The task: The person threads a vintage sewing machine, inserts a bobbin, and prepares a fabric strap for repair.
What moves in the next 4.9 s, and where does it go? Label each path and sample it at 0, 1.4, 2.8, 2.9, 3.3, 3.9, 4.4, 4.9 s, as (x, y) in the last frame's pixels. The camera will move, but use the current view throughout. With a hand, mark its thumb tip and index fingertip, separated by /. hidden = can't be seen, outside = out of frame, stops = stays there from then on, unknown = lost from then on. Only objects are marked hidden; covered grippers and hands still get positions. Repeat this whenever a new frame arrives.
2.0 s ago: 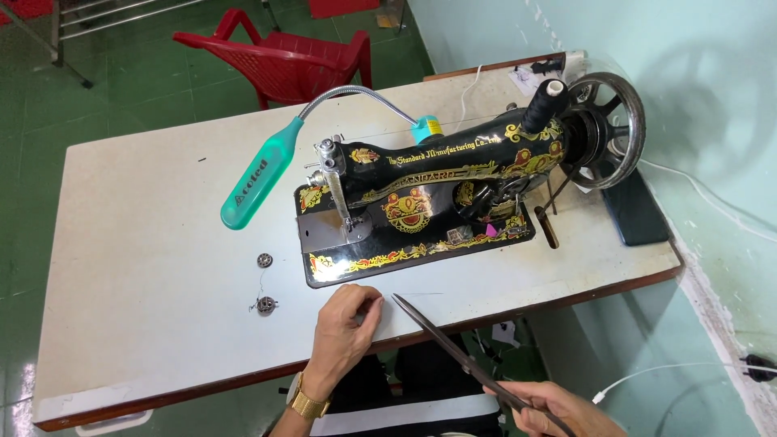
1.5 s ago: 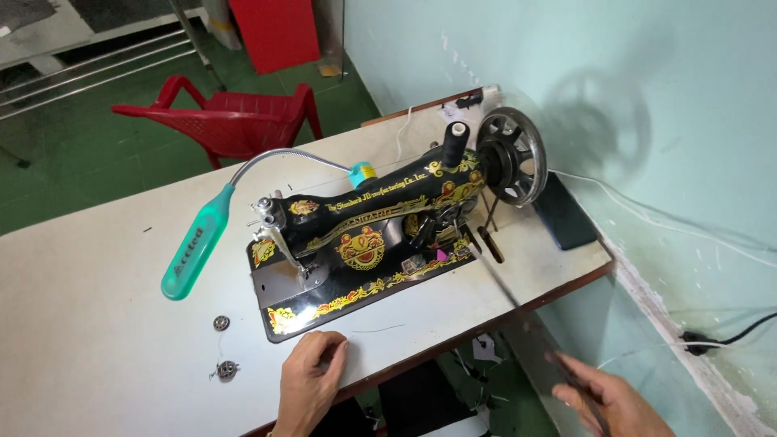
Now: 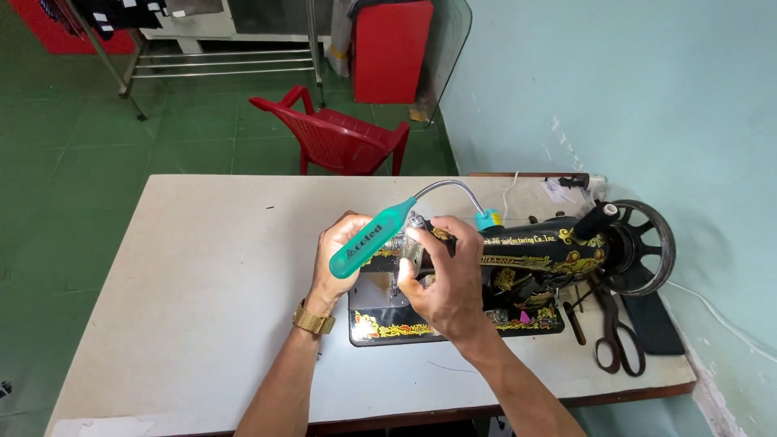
left hand: (377, 237)/(380, 226) (381, 250)/(388, 237) (388, 259)/(394, 259) (391, 265)/(402, 266) (391, 304)/(395, 305) (389, 295)/(392, 295) (393, 280)/(398, 282) (393, 281)/(406, 278)
right hand: (409, 259)/(412, 230) (398, 242)/(401, 243) (364, 285)/(357, 305) (362, 301)/(355, 321) (405, 313)/(409, 327) (420, 289)/(425, 302) (415, 278)/(430, 292) (398, 305)/(408, 314)

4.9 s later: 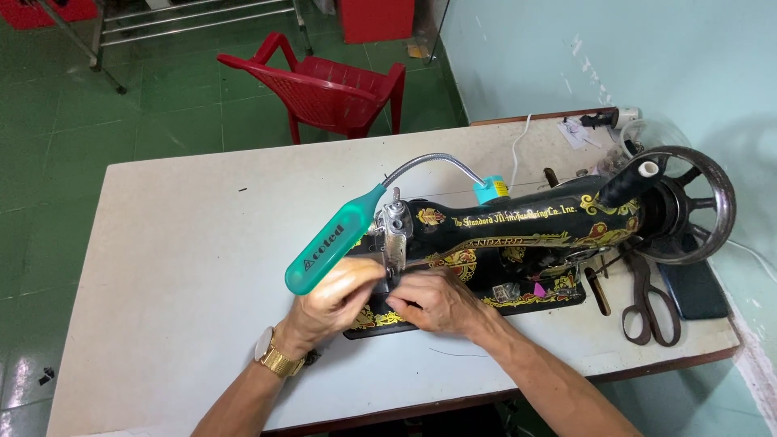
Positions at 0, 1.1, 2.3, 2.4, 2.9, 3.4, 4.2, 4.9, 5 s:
right hand: (389, 297)/(402, 305) (396, 285)/(391, 279) (399, 281)/(398, 276) (400, 281)/(398, 276) (397, 279)/(397, 275) (400, 278)/(398, 275) (399, 277)/(400, 277) (397, 264)/(410, 255) (397, 264)/(409, 251)

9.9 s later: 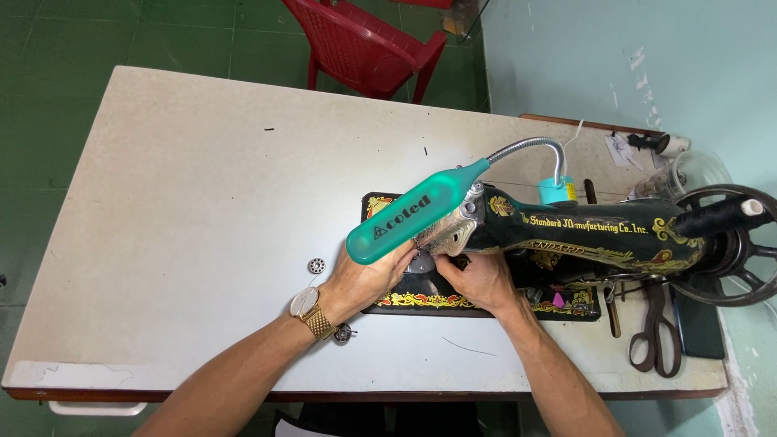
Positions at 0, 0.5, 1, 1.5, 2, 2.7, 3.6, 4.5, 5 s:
small metal bobbin: (316, 266) (316, 266) (316, 266) (316, 266) (316, 266) (336, 292) (431, 330) (430, 327) hidden
metal bobbin case: (344, 333) (344, 333) (344, 333) (344, 333) (344, 333) (404, 316) (432, 327) stops
left hand: (411, 249)/(411, 246) (414, 245)/(408, 252) (403, 245)/(413, 250) (392, 238)/(409, 243) (289, 243)/(294, 236) (348, 310)/(350, 285) (434, 350)/(435, 340) (428, 351)/(430, 340) (422, 330)/(425, 332)
right hand: (429, 252)/(439, 234) (415, 248)/(428, 237) (437, 241)/(453, 232) (470, 226)/(483, 238) (491, 236)/(493, 259) (414, 339)/(400, 313) (449, 344)/(437, 317) (439, 342)/(436, 309) (439, 343)/(429, 320)

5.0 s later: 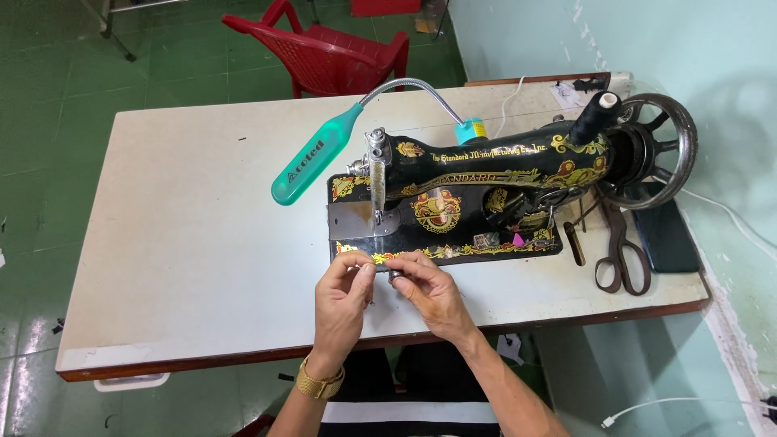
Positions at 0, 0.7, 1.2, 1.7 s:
right hand: (395, 282)/(385, 264) (409, 275)/(397, 260) (415, 271)/(403, 260) (413, 269)/(403, 261)

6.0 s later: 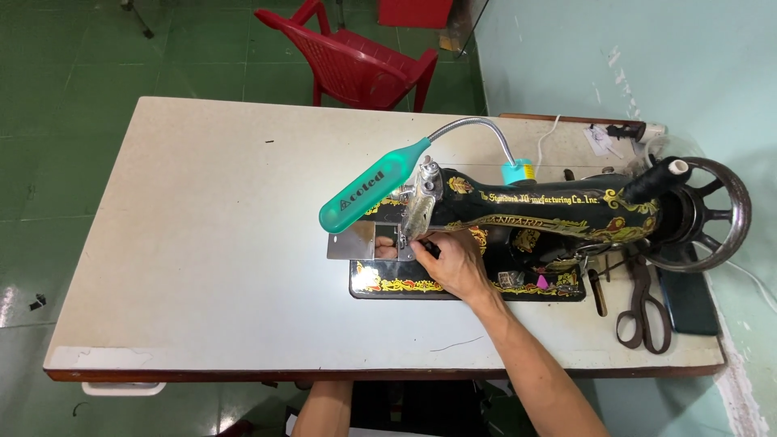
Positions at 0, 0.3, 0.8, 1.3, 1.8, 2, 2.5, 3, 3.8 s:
metal slide plate: (350, 242) (350, 242) (352, 243) (372, 246) stops
right hand: (412, 238)/(426, 253) (419, 249)/(422, 250) (442, 268)/(444, 270) (439, 280)/(447, 286) (712, 221)/(695, 217) (750, 156)/(709, 152) outside/(737, 227) outside (669, 313)/(721, 280)

